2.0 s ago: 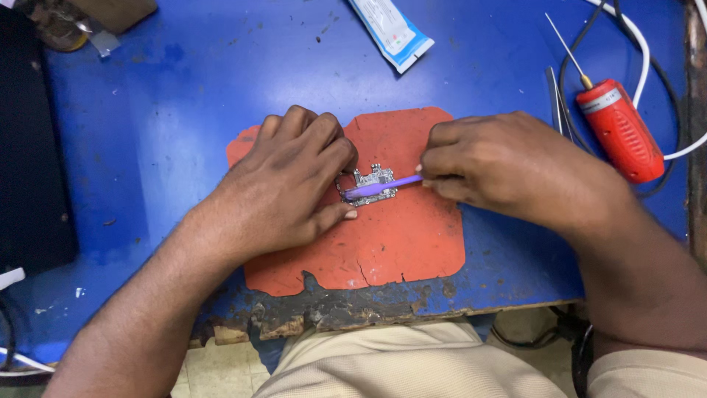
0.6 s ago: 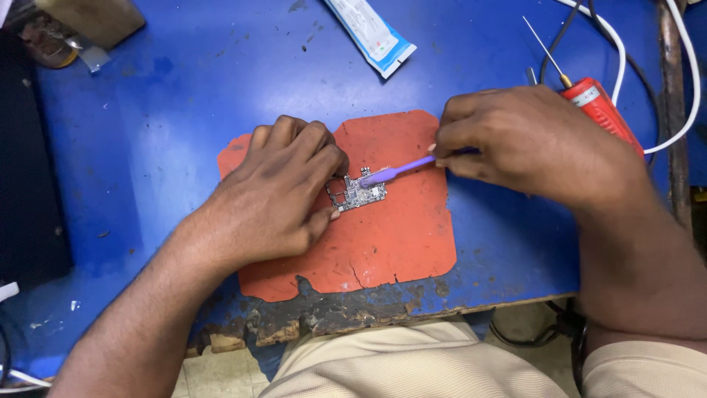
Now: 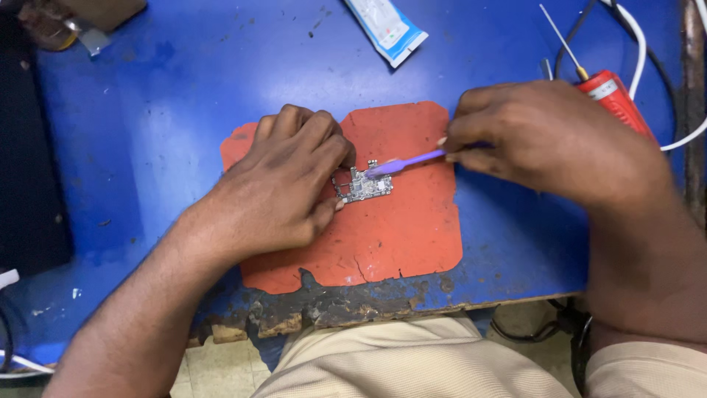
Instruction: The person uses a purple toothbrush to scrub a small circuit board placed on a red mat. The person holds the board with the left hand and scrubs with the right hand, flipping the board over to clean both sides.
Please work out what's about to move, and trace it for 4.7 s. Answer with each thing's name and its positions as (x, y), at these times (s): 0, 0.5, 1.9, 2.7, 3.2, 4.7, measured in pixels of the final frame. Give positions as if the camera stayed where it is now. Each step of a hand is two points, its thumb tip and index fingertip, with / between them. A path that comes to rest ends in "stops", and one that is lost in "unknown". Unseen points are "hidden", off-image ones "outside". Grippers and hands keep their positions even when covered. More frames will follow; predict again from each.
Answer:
purple toothbrush: (423, 158) (395, 170) (416, 162) (391, 170) (422, 161) (407, 179)
right hand: (456, 171)/(447, 157) (448, 183)/(434, 168) (447, 172)/(441, 158) (443, 181)/(435, 170) (446, 175)/(439, 154) (435, 196)/(429, 180)

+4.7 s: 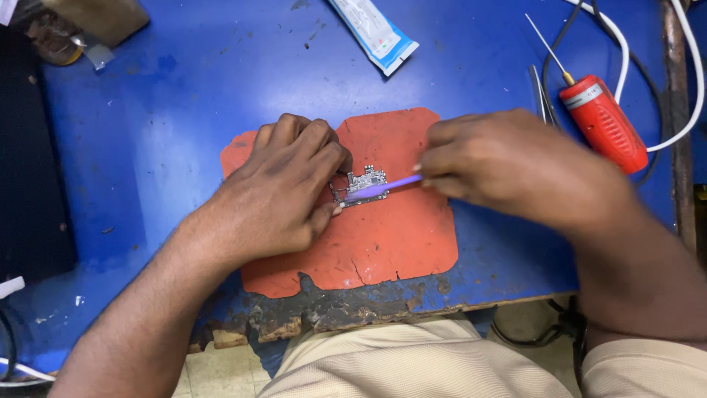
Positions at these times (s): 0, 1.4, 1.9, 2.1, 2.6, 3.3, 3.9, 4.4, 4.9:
purple toothbrush: (402, 182) (410, 169) (394, 178) (394, 179) (415, 182) (388, 180) (387, 180) (417, 169) (400, 171)
right hand: (430, 198)/(423, 183) (436, 178)/(425, 162) (426, 187)/(427, 181) (440, 188)/(446, 181) (443, 192)/(439, 180) (438, 190)/(436, 181) (429, 188)/(420, 177) (438, 183)/(437, 169) (434, 184)/(440, 176)

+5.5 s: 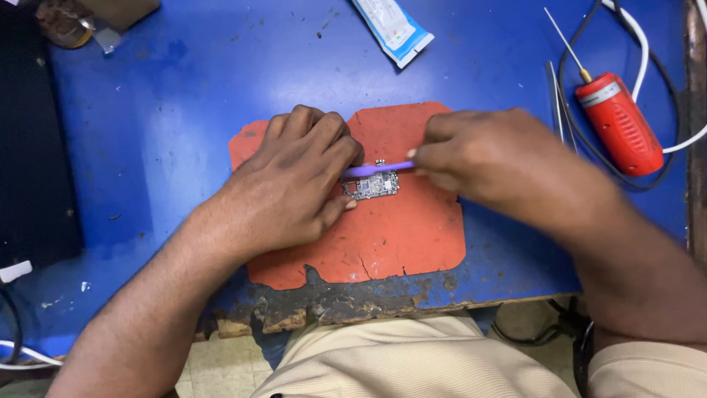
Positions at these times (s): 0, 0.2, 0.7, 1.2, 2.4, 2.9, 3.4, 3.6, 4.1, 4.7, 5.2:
purple toothbrush: (395, 167) (409, 165) (425, 165) (402, 182) (410, 180) (437, 165) (402, 171) (439, 120) (427, 145) (422, 141) (399, 169)
left hand: (341, 201)/(350, 158) (340, 201)/(350, 160) (342, 201)/(349, 159) (340, 203)/(349, 157) (338, 200)/(348, 156) (333, 199)/(348, 158) (341, 203)/(349, 158) (342, 201)/(348, 157) (337, 197)/(361, 176) stops
right hand: (437, 179)/(442, 171) (443, 177)/(444, 164) (437, 178)/(432, 162) (449, 192)/(450, 178) (453, 189)/(451, 172) (466, 179)/(463, 165) (424, 178)/(431, 162) (485, 118)/(478, 104) (449, 119)/(433, 117) (444, 115)/(419, 119) (431, 139)/(414, 142)

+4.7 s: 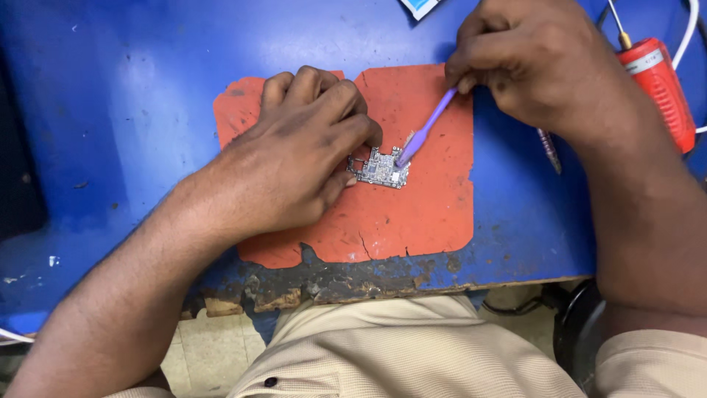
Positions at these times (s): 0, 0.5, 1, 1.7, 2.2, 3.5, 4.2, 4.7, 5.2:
purple toothbrush: (437, 112) (408, 142) (400, 139) (401, 142) (399, 149) (405, 136) (433, 108) (412, 120) (404, 134)
small circuit board: (380, 168) (381, 170) (381, 169) (382, 170) (383, 171) (380, 170) (379, 153) (379, 156) (381, 162)
left hand: (345, 172)/(372, 142) (344, 171)/(370, 144) (335, 171)/(360, 140) (335, 172)/(366, 134) (339, 171)/(363, 137) (333, 177)/(358, 139) (373, 207)/(355, 136) (365, 194)/(378, 121) (361, 194)/(387, 127)
right hand: (465, 82)/(436, 86) (446, 110)/(427, 112) (441, 105)/(419, 107) (430, 120)/(421, 115) (440, 119)/(423, 120) (448, 93)/(430, 96) (469, 87)/(470, 80) (445, 87)/(443, 94) (442, 93)/(427, 97)

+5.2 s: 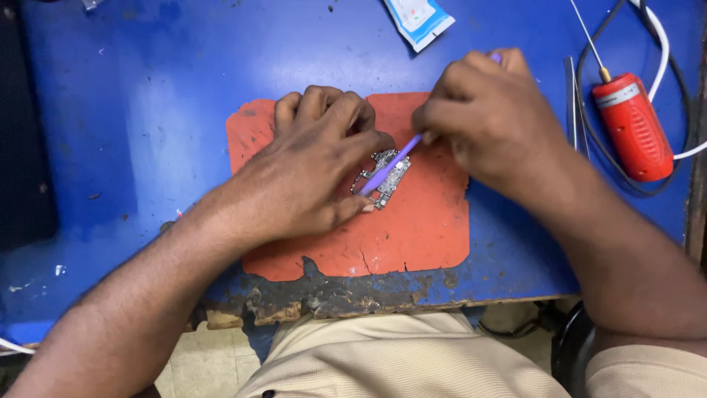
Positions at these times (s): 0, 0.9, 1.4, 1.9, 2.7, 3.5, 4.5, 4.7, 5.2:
purple toothbrush: (404, 151) (404, 147) (417, 139) (438, 120) (421, 153) (425, 140) (419, 133) (409, 145) (421, 126)
right hand: (441, 115)/(426, 118) (460, 118)/(445, 119) (466, 105)/(449, 115) (461, 111)/(445, 111) (464, 121)/(443, 123) (470, 108)/(450, 110) (444, 112)/(438, 115) (460, 111)/(440, 115) (460, 103)/(450, 105)

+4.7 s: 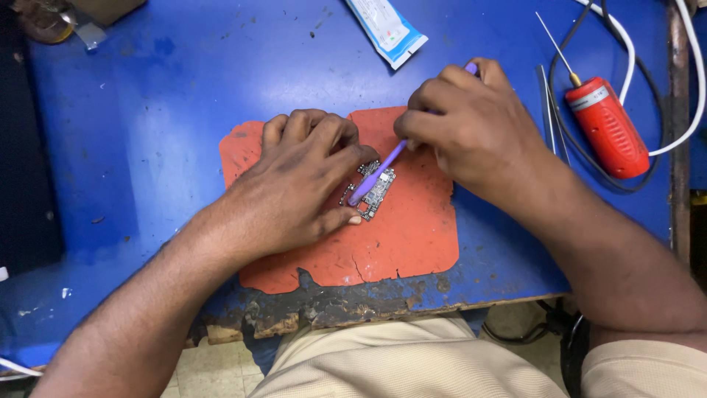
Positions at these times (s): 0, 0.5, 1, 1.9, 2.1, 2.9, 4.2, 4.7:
purple toothbrush: (392, 157) (402, 139) (408, 134) (409, 136) (396, 155) (407, 151) (396, 175) (420, 139)
right hand: (437, 123)/(418, 128) (437, 115)/(428, 118) (435, 119)/(427, 122) (430, 111)/(426, 120) (440, 122)/(426, 126) (447, 121)/(432, 125) (438, 143)/(424, 145) (443, 119)/(434, 119)

